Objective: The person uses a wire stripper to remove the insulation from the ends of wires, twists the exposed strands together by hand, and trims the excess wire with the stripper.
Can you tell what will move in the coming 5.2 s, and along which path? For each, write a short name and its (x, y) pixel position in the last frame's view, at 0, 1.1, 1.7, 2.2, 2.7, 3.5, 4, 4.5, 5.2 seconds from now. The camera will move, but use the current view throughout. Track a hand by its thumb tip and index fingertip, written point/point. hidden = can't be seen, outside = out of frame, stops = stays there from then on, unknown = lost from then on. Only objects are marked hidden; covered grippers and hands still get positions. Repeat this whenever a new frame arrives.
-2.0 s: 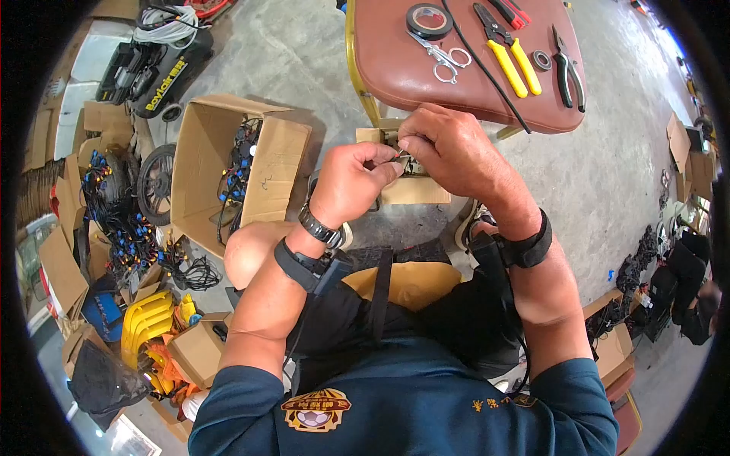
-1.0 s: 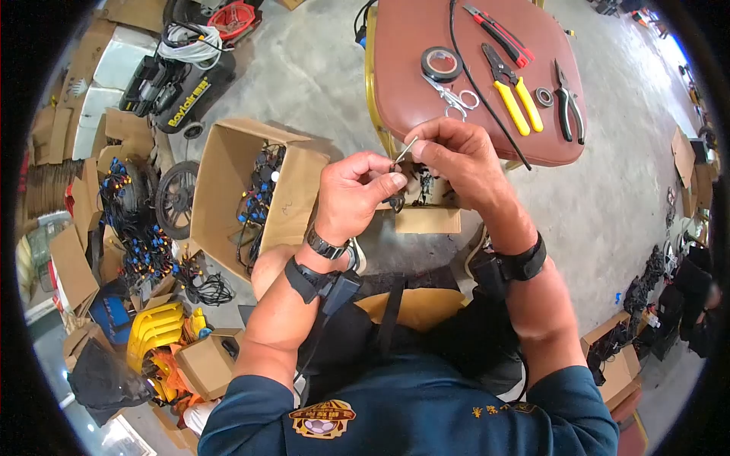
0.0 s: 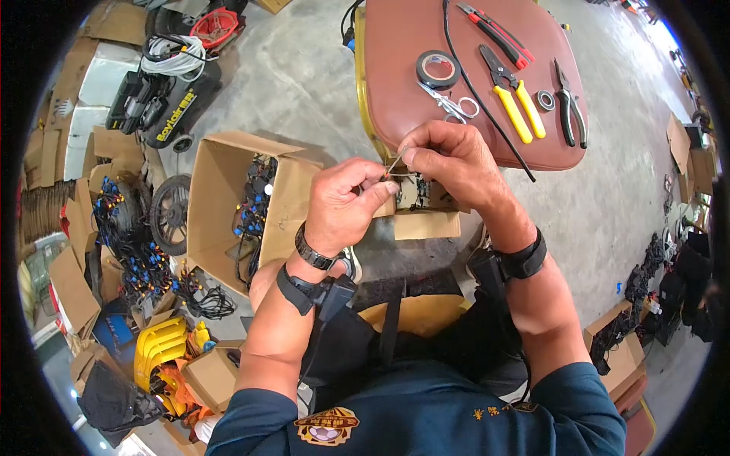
short black cable with blue connector and stripped wire ends: (384, 179) (387, 186) (388, 215) (386, 221) (389, 218) (393, 218) (386, 225) (391, 183) (390, 179)
right hand: (407, 156)/(404, 156) (416, 164)/(407, 165) (412, 162)/(408, 163) (411, 160)/(409, 160) (414, 157)/(411, 157) (412, 161)/(411, 164) (414, 167)/(410, 163) (416, 178)/(411, 169) (426, 182)/(420, 176)

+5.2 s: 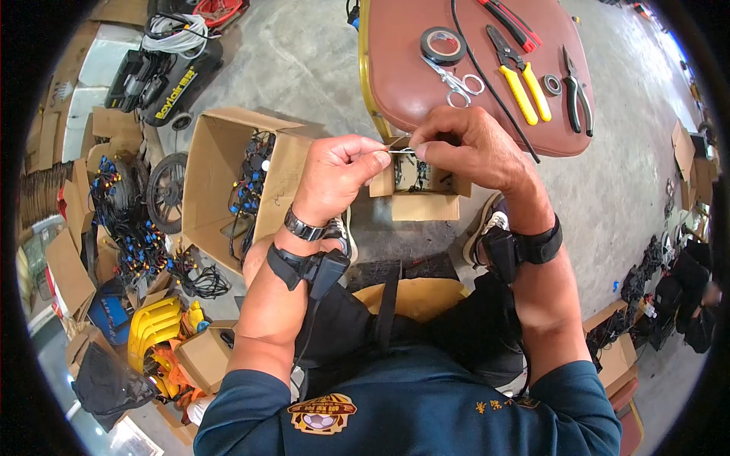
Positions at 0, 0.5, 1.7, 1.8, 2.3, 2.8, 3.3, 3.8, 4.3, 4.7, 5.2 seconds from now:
short black cable with blue connector and stripped wire ends: (389, 150) (382, 140) (393, 150) (394, 150) (368, 187) (367, 185) (365, 187) (371, 182) (374, 182) (373, 181) (372, 188)
left hand: (387, 159)/(389, 156) (385, 146)/(386, 146) (386, 155)/(394, 154) (389, 155)/(394, 153) (385, 152)/(393, 150) (381, 144)/(385, 135) (378, 142)/(382, 131) (381, 144)/(382, 133) stops
right hand: (427, 154)/(421, 148) (417, 144)/(415, 138) (424, 136)/(418, 129) (424, 137)/(421, 131) (423, 130)/(421, 126) (405, 153)/(398, 147) (401, 151)/(390, 141) (400, 150)/(394, 139) (404, 144)/(392, 132) (399, 146)/(391, 134) (404, 145)/(401, 133)

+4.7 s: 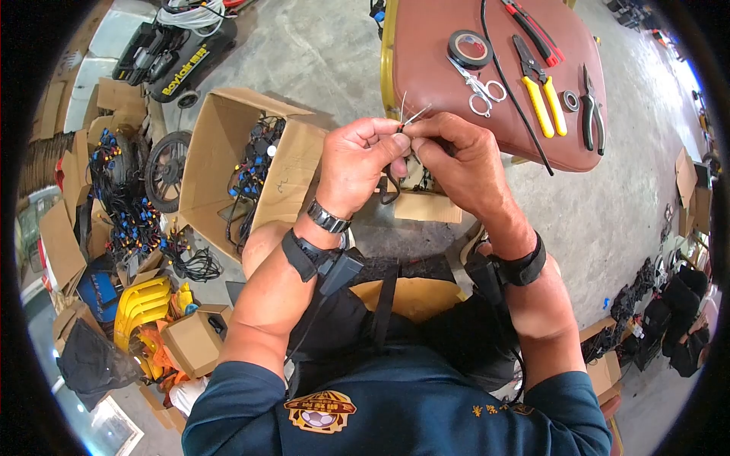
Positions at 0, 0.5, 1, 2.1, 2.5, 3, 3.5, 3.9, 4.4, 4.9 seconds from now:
short black cable with blue connector and stripped wire ends: (390, 177) (388, 183) (397, 184) (394, 186) (387, 185) (413, 146) (416, 148) (405, 136) (399, 130) (374, 182)
left hand: (402, 140)/(404, 128) (405, 144)/(405, 131) (416, 155)/(416, 144) (417, 156)/(417, 145) (405, 144)/(406, 134) (415, 155)/(415, 148) (415, 159)/(416, 152) (403, 147)/(404, 140) (397, 140)/(401, 135) (389, 134)/(391, 131)
right hand: (421, 143)/(413, 130) (426, 144)/(425, 131) (443, 130)/(439, 121) (440, 129)/(441, 124) (428, 149)/(425, 140) (440, 132)/(440, 125) (440, 134)/(438, 126) (432, 144)/(429, 142) (450, 133)/(451, 128) (442, 168)/(440, 161)

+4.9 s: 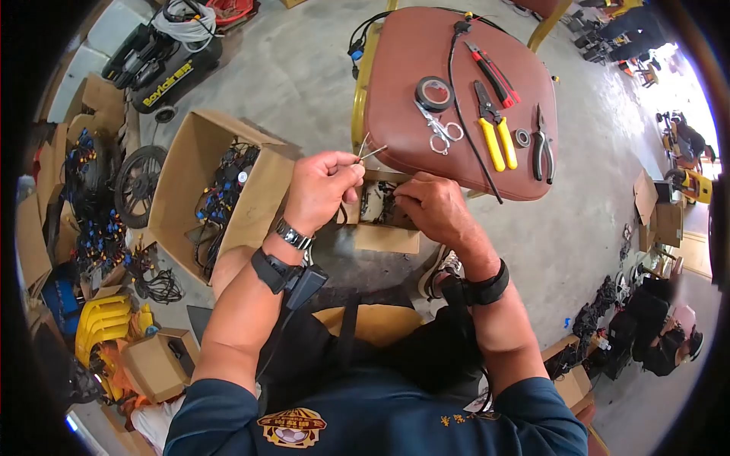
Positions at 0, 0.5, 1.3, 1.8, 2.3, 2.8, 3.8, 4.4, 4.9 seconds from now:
short black cable with blue connector and stripped wire ends: (343, 210) (344, 209) (376, 181) (361, 221) (357, 221) (353, 224) (376, 178) (355, 221) (347, 232)
left hand: (360, 168)/(361, 165) (359, 173)/(362, 168) (375, 191)/(377, 181) (376, 189)/(379, 184) (374, 187)/(379, 185) (374, 185)/(378, 184) (375, 189)/(376, 181) (374, 187)/(378, 185) (371, 183)/(379, 185)
right hand: (404, 199)/(402, 193) (402, 199)/(403, 196) (408, 176)/(403, 175) (409, 175)/(405, 173) (406, 176)/(403, 174) (407, 178)/(404, 175) (409, 171)/(405, 170) (408, 175)/(407, 170) (407, 177)/(407, 171)

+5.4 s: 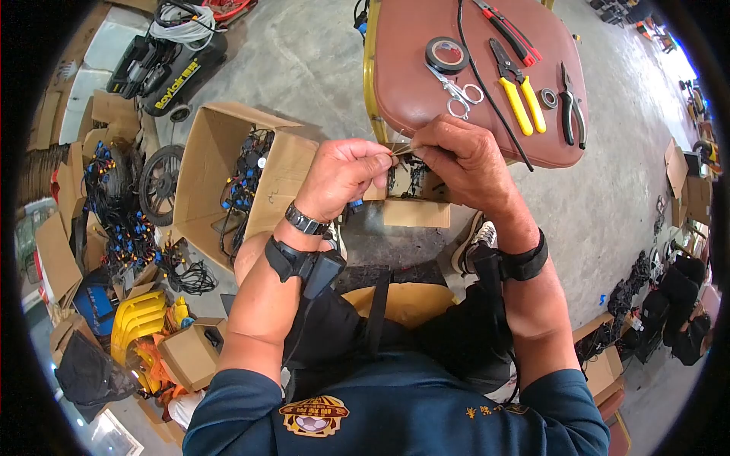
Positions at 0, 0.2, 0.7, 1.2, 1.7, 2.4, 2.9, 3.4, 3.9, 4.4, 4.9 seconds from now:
short black cable with blue connector and stripped wire ends: (391, 155) (391, 158) (389, 151) (385, 148) (386, 149) (387, 152) (365, 201) (370, 194) (372, 196) stops
left hand: (386, 157)/(392, 159) (386, 159)/(391, 162) (384, 156)/(388, 155) (385, 159)/(387, 149) (387, 159)/(388, 154) (390, 161)/(389, 158) (382, 148)/(384, 144) (379, 143)/(385, 142) (386, 153)/(387, 145) stops
right hand: (426, 150)/(423, 144) (425, 152)/(421, 148) (428, 150)/(425, 143) (423, 152)/(418, 137) (422, 149)/(418, 142) (424, 151)/(419, 142) (414, 152)/(410, 143) (416, 146)/(413, 138) (411, 144)/(408, 141) stops

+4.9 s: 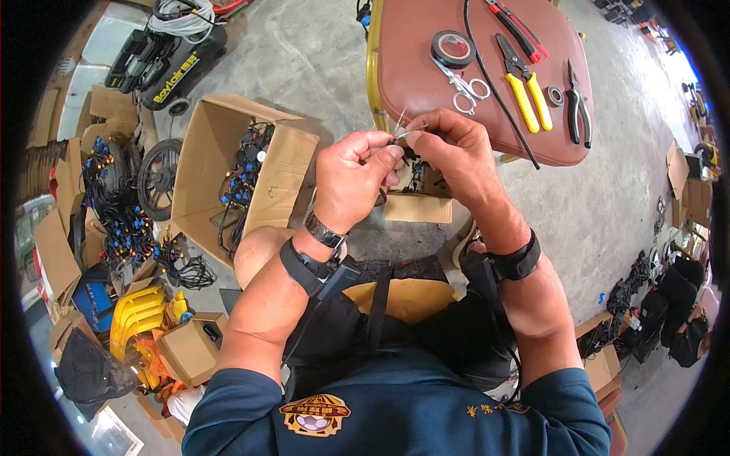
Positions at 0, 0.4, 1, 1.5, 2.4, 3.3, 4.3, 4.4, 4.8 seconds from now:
short black cable with blue connector and stripped wire ends: (382, 194) (390, 142) (372, 203) (370, 194) (370, 195) (380, 175) (387, 179) (388, 180) (391, 185)

